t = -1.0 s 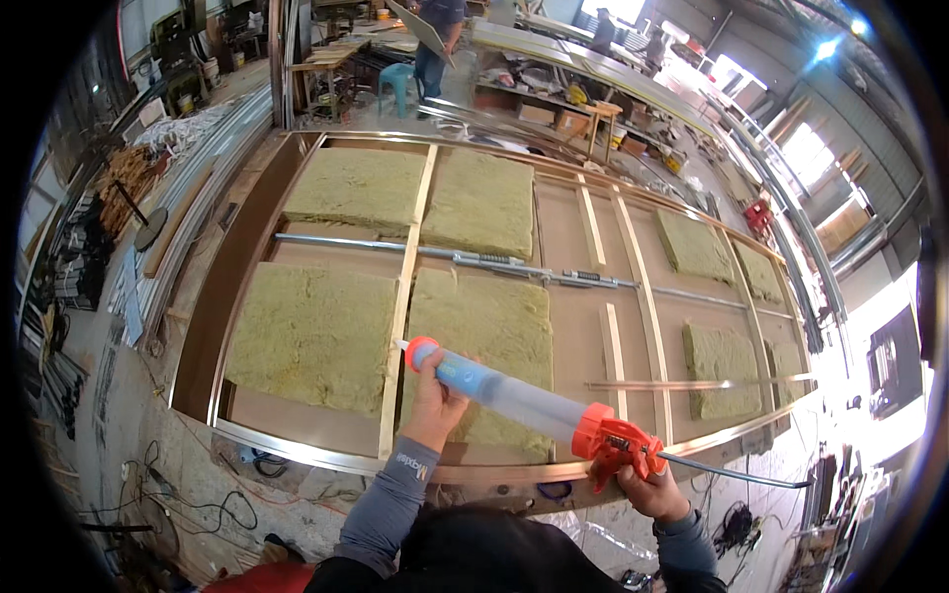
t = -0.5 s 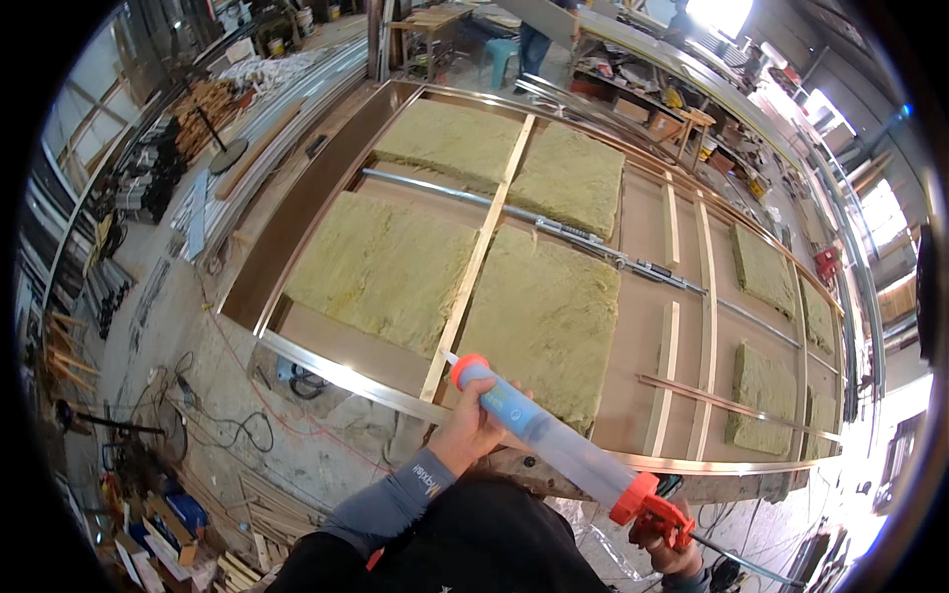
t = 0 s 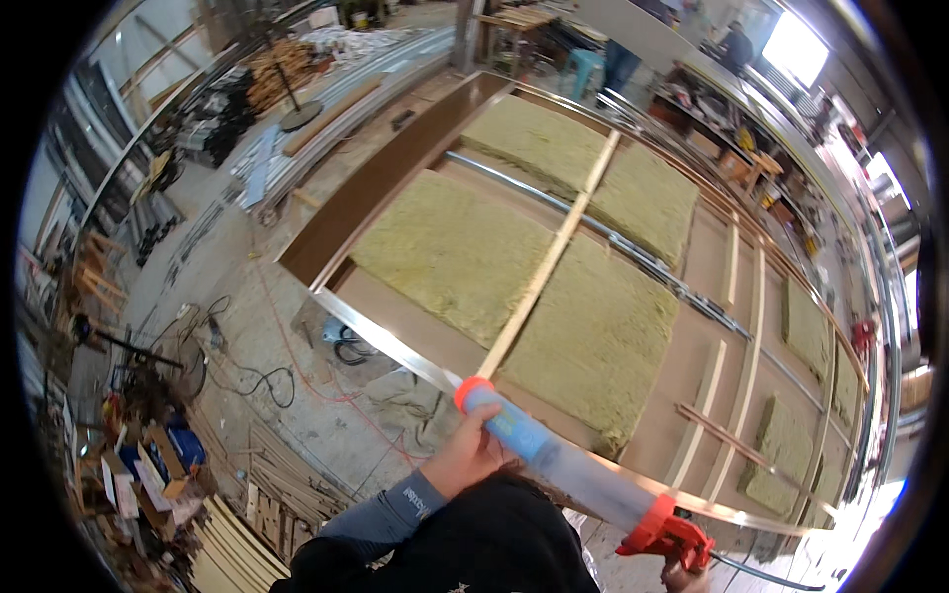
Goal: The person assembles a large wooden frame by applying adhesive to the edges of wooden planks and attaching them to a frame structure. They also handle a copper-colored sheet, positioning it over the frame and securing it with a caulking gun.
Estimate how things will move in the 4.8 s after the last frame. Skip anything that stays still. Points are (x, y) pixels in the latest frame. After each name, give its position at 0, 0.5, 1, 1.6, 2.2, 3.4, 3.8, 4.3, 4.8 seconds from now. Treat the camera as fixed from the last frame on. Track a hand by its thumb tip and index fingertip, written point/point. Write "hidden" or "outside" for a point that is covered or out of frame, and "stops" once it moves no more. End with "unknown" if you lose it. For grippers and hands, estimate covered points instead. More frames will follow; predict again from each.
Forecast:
orange and translucent caulking gun: (578, 471) (431, 334) (511, 405) (566, 461) (594, 489) (683, 571) (690, 576) (677, 566) (672, 567)
left hand: (493, 406)/(506, 403) (356, 296)/(370, 299) (418, 354)/(436, 351) (468, 398)/(485, 392) (508, 424)/(523, 423) (651, 513)/(653, 522) (666, 519)/(664, 528) (638, 507)/(642, 515) (633, 505)/(638, 514)
right hand: (656, 557)/(668, 531) (512, 396)/(504, 383) (614, 488)/(607, 461) (651, 540)/(651, 503) (666, 567)/(670, 530) outside outside outside outside

